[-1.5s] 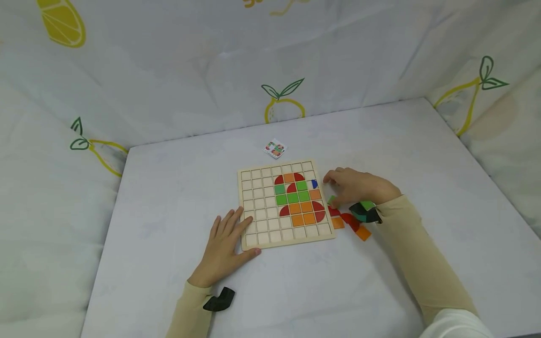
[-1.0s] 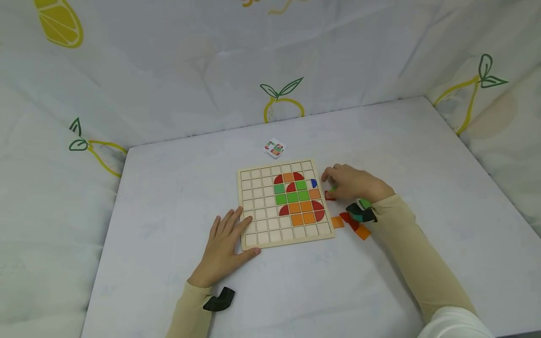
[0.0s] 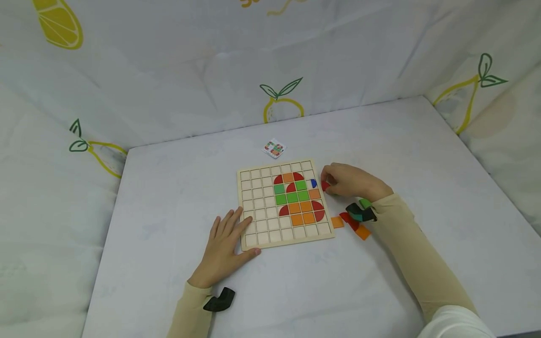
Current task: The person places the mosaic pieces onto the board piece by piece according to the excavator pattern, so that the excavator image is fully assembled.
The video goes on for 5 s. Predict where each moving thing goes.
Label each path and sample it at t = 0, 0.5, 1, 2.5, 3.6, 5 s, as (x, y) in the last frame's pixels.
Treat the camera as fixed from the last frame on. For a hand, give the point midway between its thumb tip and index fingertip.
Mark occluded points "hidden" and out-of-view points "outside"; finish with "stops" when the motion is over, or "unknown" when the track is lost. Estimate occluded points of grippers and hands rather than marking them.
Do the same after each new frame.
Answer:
red quarter-circle tile: (325, 186) (321, 181) (311, 183) (283, 225) (286, 220) (287, 219)
right hand: (331, 188) (327, 184) (315, 190) (287, 230) stops

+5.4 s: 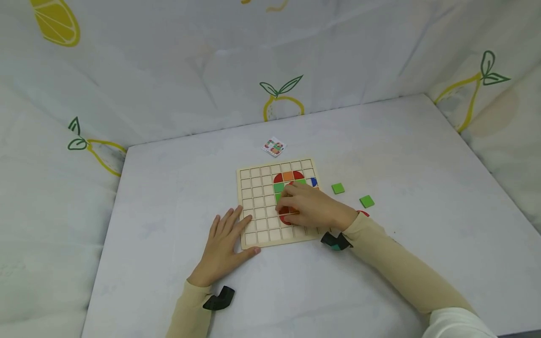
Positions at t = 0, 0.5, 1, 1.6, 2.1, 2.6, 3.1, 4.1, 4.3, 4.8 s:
right hand: (287, 218) (287, 220) (289, 213) (327, 192) (349, 190) (352, 209) (351, 215) stops

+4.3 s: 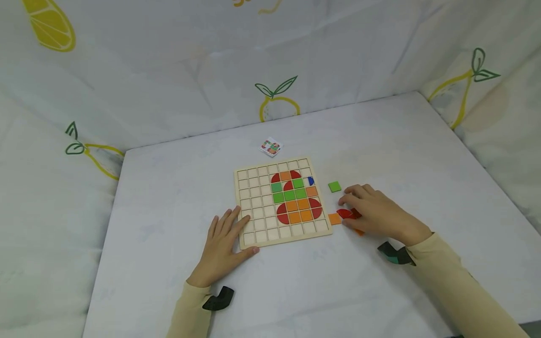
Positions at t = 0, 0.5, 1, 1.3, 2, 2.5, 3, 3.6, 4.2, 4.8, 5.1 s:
orange square tile: (335, 219) (335, 219) (335, 219) (334, 219) (334, 214) (318, 189) (284, 184) (263, 188) stops
right hand: (350, 216) (348, 216) (343, 221) (342, 221) (340, 217) (321, 192) (287, 186) (271, 187) (267, 192) (267, 192) (273, 186)

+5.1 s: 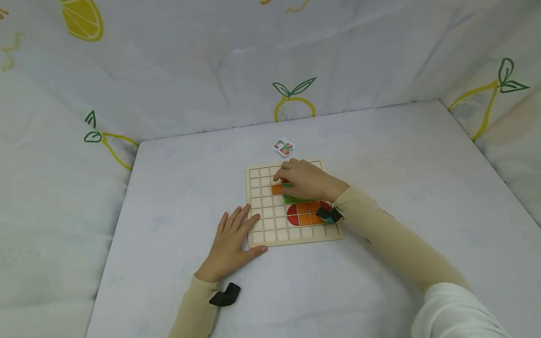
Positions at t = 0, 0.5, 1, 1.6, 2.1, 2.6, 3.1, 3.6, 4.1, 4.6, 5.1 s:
green square tile: (348, 191) (348, 191) (348, 191) (348, 190) (340, 183) (309, 177) (282, 176) (268, 179) (265, 186) (264, 191) (265, 191)
right hand: (285, 187) (324, 175) (344, 182) (350, 194) (341, 187) (309, 184) (283, 182) (270, 184) (267, 191) (266, 196) (268, 197)

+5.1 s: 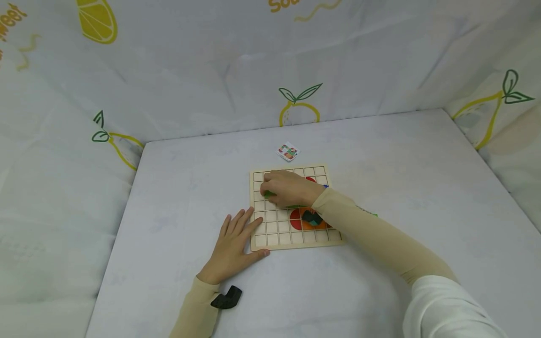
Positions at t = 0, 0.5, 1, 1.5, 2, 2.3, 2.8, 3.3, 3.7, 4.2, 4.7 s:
right hand: (272, 200) (274, 197) (276, 198) (277, 201) (277, 202) (279, 202) (299, 205) (332, 206) (352, 202) (361, 216) (360, 225)

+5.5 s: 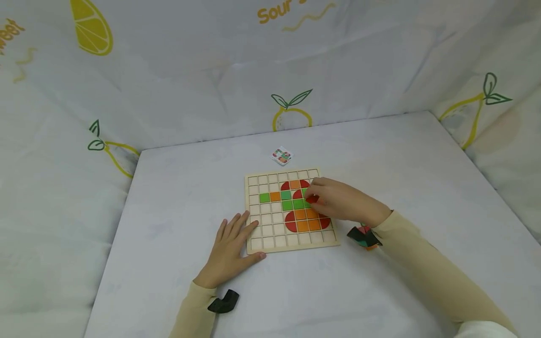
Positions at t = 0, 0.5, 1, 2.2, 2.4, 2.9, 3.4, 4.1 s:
red quarter-circle tile: (312, 199) (284, 190) (266, 183) (252, 196) stops
right hand: (316, 206) (287, 196) (267, 187) (254, 201) (254, 202) (256, 205) (258, 207) (269, 209)

